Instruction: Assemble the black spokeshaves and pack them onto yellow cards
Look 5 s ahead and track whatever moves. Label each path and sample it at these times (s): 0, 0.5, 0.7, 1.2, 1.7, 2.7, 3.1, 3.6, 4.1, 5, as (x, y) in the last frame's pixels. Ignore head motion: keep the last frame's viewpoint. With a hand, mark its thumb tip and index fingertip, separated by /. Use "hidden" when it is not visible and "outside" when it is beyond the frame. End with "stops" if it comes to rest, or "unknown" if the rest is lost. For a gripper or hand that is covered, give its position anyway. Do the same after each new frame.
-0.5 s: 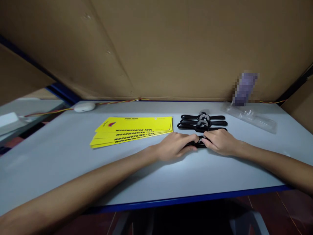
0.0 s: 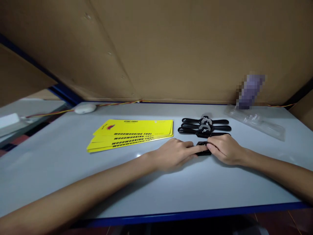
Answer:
left hand: (196, 155)/(206, 148) (197, 155)/(204, 148) (197, 154)/(201, 148) (196, 155)/(205, 149) (196, 155)/(204, 147) (196, 155)/(199, 147) (196, 155)/(202, 150) (197, 154)/(202, 141) (197, 148)/(197, 146) (190, 138)/(194, 133)
right hand: (206, 145)/(212, 152) (206, 151)/(205, 145) (206, 149)/(206, 145) (209, 148)/(205, 146) (208, 148)/(205, 145) (208, 148)/(205, 145) (207, 148)/(204, 144) (207, 145)/(205, 143) (205, 148)/(199, 145) (209, 141)/(207, 143)

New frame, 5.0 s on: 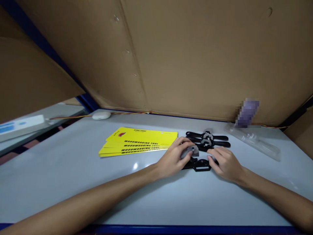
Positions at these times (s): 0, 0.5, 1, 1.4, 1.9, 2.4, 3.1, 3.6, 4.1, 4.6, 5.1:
black spokeshave: (205, 146) (204, 147) (206, 149) (206, 153) (205, 150) stops
slotted steel blade: (192, 151) (192, 158) (192, 158) hidden hidden hidden hidden hidden hidden hidden hidden
left hand: (191, 151)/(195, 146) (194, 167)/(201, 163) (194, 163)/(200, 154) stops
right hand: (209, 156)/(207, 157) (210, 154)/(208, 149) (207, 152)/(206, 146) (206, 150)/(215, 157) (211, 149)/(211, 153) (207, 149)/(205, 150) (209, 146)/(207, 148) (213, 150)/(204, 153) (212, 153)/(208, 154) (208, 155)/(201, 150) (210, 151)/(209, 154)

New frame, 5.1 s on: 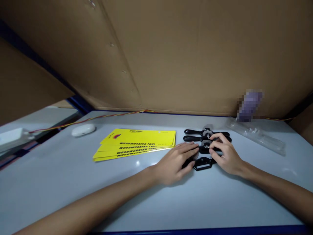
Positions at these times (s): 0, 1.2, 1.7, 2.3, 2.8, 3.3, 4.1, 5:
black spokeshave: (205, 148) (204, 148) (205, 149) (204, 149) (205, 149) (204, 149) (203, 154) (206, 158)
black spokeshave: (207, 138) (207, 138) (207, 138) (207, 138) (207, 138) (207, 138) (206, 138) (205, 145)
right hand: (210, 149)/(209, 152) (209, 153)/(206, 151) (211, 148)/(209, 149) (210, 147)/(206, 149) (208, 148)/(206, 148) (211, 149)/(206, 143) (211, 149)/(204, 145) (211, 142)/(212, 140)

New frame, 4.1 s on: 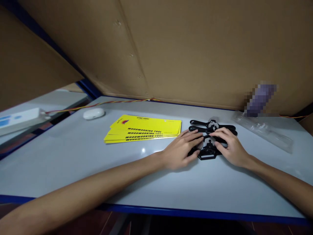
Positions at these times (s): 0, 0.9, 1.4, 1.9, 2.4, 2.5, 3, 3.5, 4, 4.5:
black spokeshave: (212, 130) (210, 136) stops
right hand: (216, 140)/(209, 136) (216, 134)/(218, 132) (217, 135)/(220, 138) (222, 137)/(221, 140) (222, 136)/(223, 138) (222, 135)/(222, 138) (220, 135)/(220, 138) (220, 137)/(218, 141) (221, 136)/(218, 139) (219, 138)/(212, 136)

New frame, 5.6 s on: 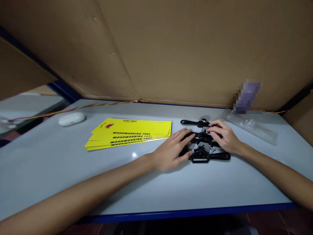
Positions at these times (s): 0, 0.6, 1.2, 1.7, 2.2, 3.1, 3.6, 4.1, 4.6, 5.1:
slotted steel blade: hidden hidden (204, 132) (204, 132) (204, 132) (205, 131) (207, 131) (211, 134) stops
right hand: (211, 133)/(206, 133) (211, 133)/(207, 134) (210, 137)/(213, 138) (211, 134)/(205, 133) (209, 136)/(201, 135) (210, 132)/(209, 135) (211, 131)/(204, 129) (215, 130)/(204, 127) (211, 132)/(206, 133) (213, 129)/(210, 129)

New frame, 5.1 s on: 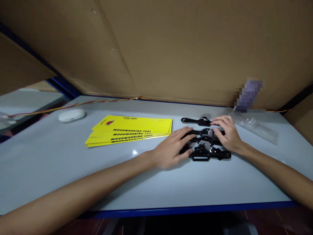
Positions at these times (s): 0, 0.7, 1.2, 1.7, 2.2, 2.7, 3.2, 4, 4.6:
black spokeshave: (204, 121) (203, 125) (204, 129) stops
right hand: (214, 127)/(210, 127) (208, 132)/(202, 123) (209, 130)/(202, 125) (209, 126)/(201, 127) (210, 124)/(202, 126) (211, 124)/(204, 128) (208, 127)/(209, 125) (216, 127)/(212, 133) (216, 126)/(210, 128)

